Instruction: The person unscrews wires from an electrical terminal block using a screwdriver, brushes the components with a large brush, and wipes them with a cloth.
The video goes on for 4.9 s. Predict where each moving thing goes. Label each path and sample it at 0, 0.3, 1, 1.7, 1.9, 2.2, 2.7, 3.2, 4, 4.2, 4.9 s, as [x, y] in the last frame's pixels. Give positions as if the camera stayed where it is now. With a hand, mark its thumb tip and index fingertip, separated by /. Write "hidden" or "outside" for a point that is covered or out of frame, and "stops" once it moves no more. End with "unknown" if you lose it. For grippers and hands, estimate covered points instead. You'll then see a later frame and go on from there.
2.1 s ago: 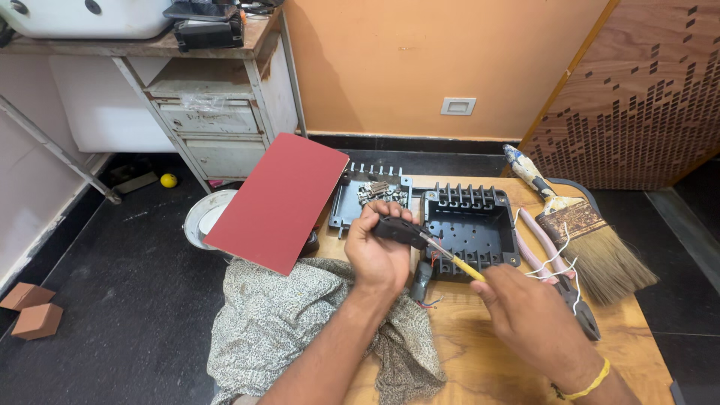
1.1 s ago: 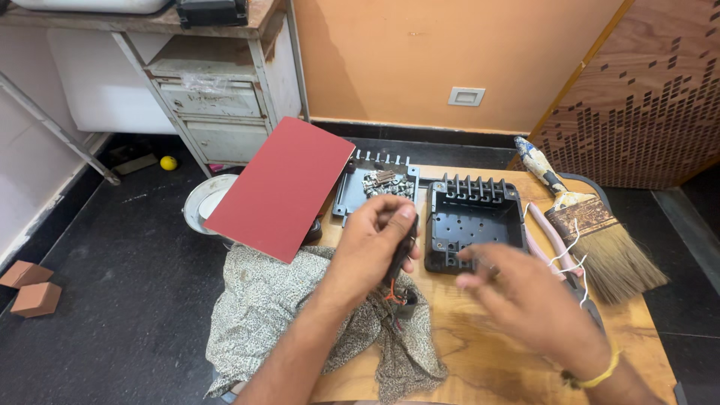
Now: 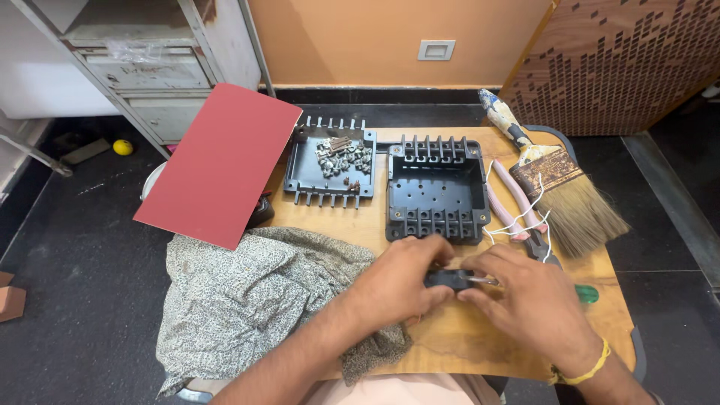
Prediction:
green-handled screwdriver with yellow shaft: [568, 291] [612, 309] [608, 247] [601, 209] [578, 218] [550, 217] [570, 220] [578, 231] [565, 245] [566, 249] [546, 260]
black three-lobed plastic casing: [448, 279] [450, 273] [467, 279] [458, 276] stops
left hand: [448, 294]/[443, 260] [441, 291]/[437, 271] [477, 261]/[470, 273] [459, 299]/[447, 262] [445, 291]/[438, 269] [444, 292]/[444, 264] [447, 291]/[453, 265] [454, 292]/[451, 263] [452, 290]/[450, 266] stops
right hand: [460, 295]/[465, 263] [488, 274]/[514, 244] [495, 263]/[491, 246] [656, 192]/[599, 207] [600, 214]/[596, 173] [573, 197]/[561, 184] [579, 214]/[571, 193] [596, 231]/[586, 200] [597, 250]/[581, 210] [591, 257]/[572, 221] [563, 276]/[527, 246]

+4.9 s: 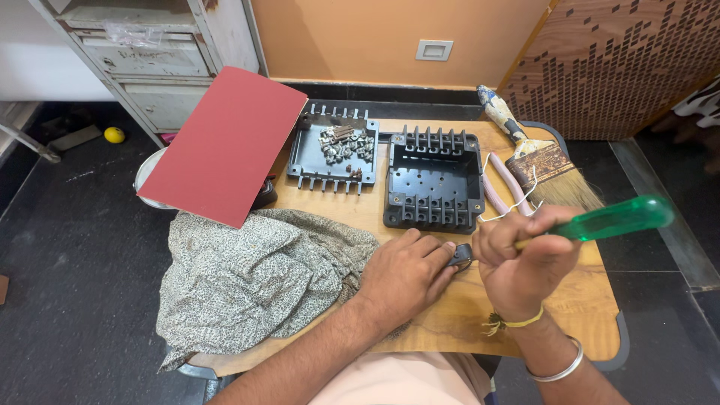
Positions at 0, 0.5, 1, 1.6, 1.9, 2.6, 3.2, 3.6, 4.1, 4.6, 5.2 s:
green-handled screwdriver with yellow shaft: [551, 234] [538, 264] [531, 179] [527, 182] [544, 200] [521, 202] [548, 199] [520, 250] [465, 269] [457, 267] [457, 267]
black three-lobed plastic casing: [459, 255] [456, 251] [457, 254] [451, 262] [450, 261] [445, 261] [450, 266] [439, 253] [390, 191] [384, 182] [391, 176]
wired copper coil assembly with black plate: hidden hidden hidden hidden [432, 283] [434, 282] [455, 285] [441, 271] [393, 200] [393, 192] [406, 183]
left hand: [453, 272]/[449, 250] [450, 270]/[447, 247] [452, 275]/[450, 248] [447, 280]/[447, 230] [432, 260]/[431, 254] [431, 258]/[428, 256] [444, 278]/[434, 253] [431, 262]/[423, 250] [368, 194]/[386, 198] [375, 191]/[378, 191] [400, 202]/[387, 183]
right hand: [566, 249]/[531, 225] [550, 282]/[528, 244] [552, 157]/[523, 171] [537, 154]/[518, 171] [562, 180]/[540, 192] [536, 184]/[516, 199] [589, 166]/[551, 180] [543, 248]/[527, 235] [462, 278]/[460, 256] [451, 248]/[454, 229] [426, 191]/[428, 157]

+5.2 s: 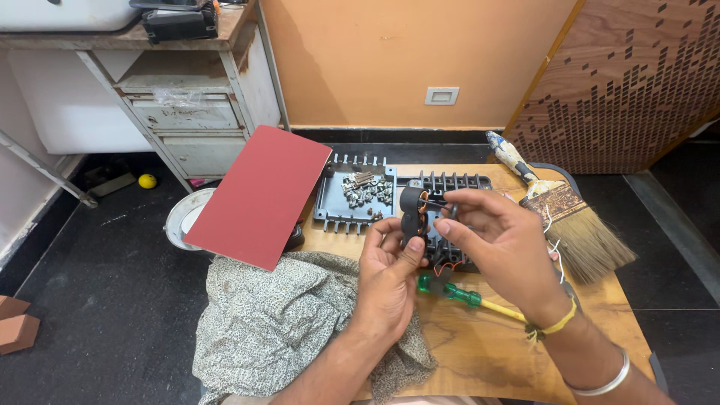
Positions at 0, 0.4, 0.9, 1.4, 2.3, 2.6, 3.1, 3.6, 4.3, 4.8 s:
black three-lobed plastic casing: [411, 216] [387, 201] [381, 203] [402, 210] [422, 236] [429, 247] [431, 249] [434, 249] [419, 248] [420, 255]
wired copper coil assembly with black plate: [425, 223] [422, 230] [418, 234] [431, 252] [439, 284] [451, 278] [453, 291] [459, 292] [442, 298] [447, 299]
left hand: [420, 240]/[407, 222] [395, 223]/[384, 204] [388, 224]/[382, 209] [403, 233]/[403, 217] [420, 261]/[416, 232] [426, 271]/[426, 241] [422, 257]/[437, 253] [431, 264]/[434, 246] [417, 252]/[426, 249] [419, 256]/[429, 265]
right hand: [444, 229]/[444, 199] [461, 226]/[463, 198] [461, 244]/[460, 219] [450, 232]/[433, 241] [438, 288]/[433, 266] [452, 272]/[455, 242] [456, 285]/[457, 263] [448, 279]/[448, 260] [450, 288]/[436, 263] [441, 293]/[431, 271]

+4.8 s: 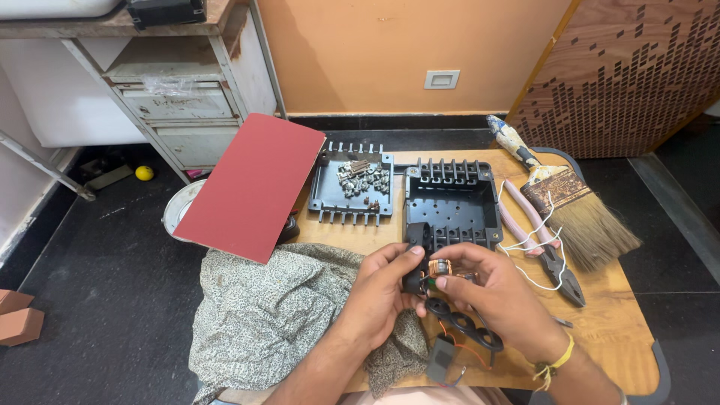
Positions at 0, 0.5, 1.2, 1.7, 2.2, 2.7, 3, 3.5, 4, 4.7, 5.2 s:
black three-lobed plastic casing: [417, 247] [422, 242] [400, 254] [390, 265] stops
wired copper coil assembly with black plate: [446, 292] [440, 296] [449, 301] [466, 308] [477, 321] [466, 322] [456, 325] [468, 326] [481, 336] [473, 326] [472, 326]
left hand: [415, 249]/[426, 258] [409, 240]/[428, 242] [397, 271]/[389, 250] [446, 307]/[434, 298] [469, 316]/[463, 301] [456, 305]/[439, 298] [437, 311]/[436, 302] [455, 319]/[457, 305] [472, 337]/[458, 315] [455, 309]/[453, 300] [443, 313]/[440, 302]
right hand: [439, 286]/[429, 264] [449, 280]/[443, 260] [460, 294]/[454, 268] [481, 301]/[477, 279] [492, 307]/[496, 292] [487, 307]/[487, 296] [468, 313]/[472, 303] [486, 318]/[488, 311] [495, 319]/[498, 308] [495, 322]/[502, 305] [495, 334]/[507, 317]

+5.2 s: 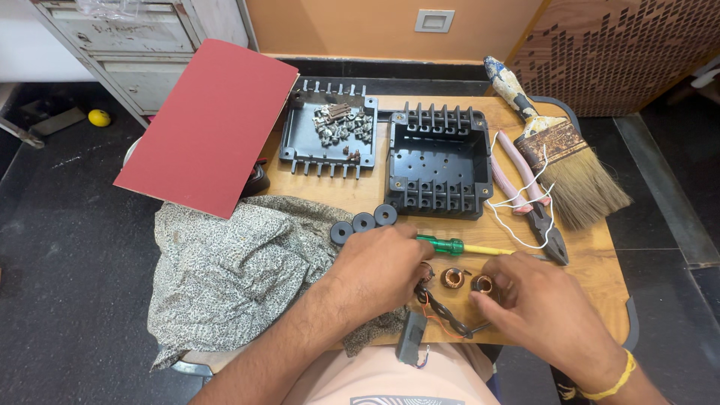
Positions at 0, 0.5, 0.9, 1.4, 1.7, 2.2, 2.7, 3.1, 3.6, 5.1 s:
large paintbrush: [549, 144] [549, 144] [549, 144] [546, 146] [544, 146] [545, 147] [592, 127] outside outside [662, 257]
wired copper coil assembly with black plate: [450, 289] [452, 292] [452, 292] [479, 297] [483, 297] [486, 301] [480, 287] stops
left hand: [420, 276]/[418, 263] [399, 255]/[395, 248] [397, 238]/[383, 227] [470, 301]/[467, 273] [470, 305]/[472, 283] [478, 291]/[498, 269] [464, 296]/[483, 281] [474, 293]/[474, 283] stops
right hand: [473, 296]/[486, 279] [568, 231]/[571, 214] [572, 214]/[575, 202] [558, 190]/[597, 143] [549, 165]/[587, 131] [547, 171]/[578, 150] [587, 139]/[611, 115] outside outside [659, 295]/[678, 272]

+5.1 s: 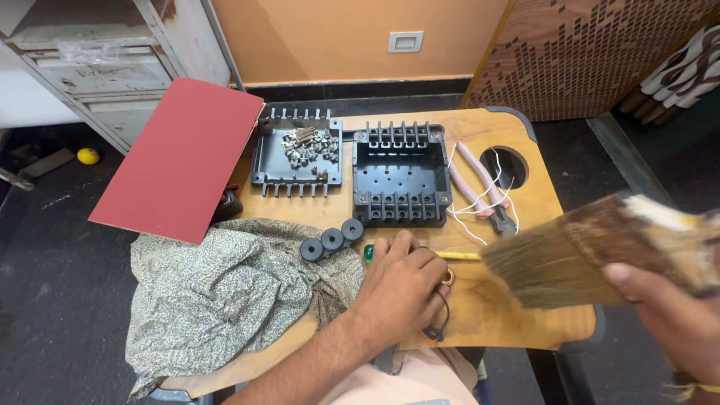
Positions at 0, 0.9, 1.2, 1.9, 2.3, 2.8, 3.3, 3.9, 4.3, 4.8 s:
large paintbrush: [619, 242] [646, 227] [629, 234] [651, 211] [615, 219] [597, 213] [535, 235] [551, 246] [563, 242] [562, 235]
wired copper coil assembly with black plate: [443, 286] [444, 275] [446, 275] [459, 285] [461, 293] [445, 292] [433, 289] [430, 287] [436, 284] [437, 283]
left hand: [442, 290]/[436, 281] [453, 283]/[439, 275] [448, 285]/[437, 278] [465, 294]/[461, 279] [457, 298]/[459, 280] [439, 304]/[420, 280] [435, 301]/[424, 281] [432, 301]/[420, 278] [432, 293]/[421, 266] [428, 289]/[421, 277]
right hand: [621, 279]/[636, 256] [599, 244]/[621, 235] [590, 253]/[588, 246] [629, 227]/[626, 219] [598, 233]/[605, 231] [576, 235]/[585, 226] [542, 247]/[583, 208] [549, 263]/[605, 227] [560, 258]/[614, 226] [547, 245]/[602, 217]

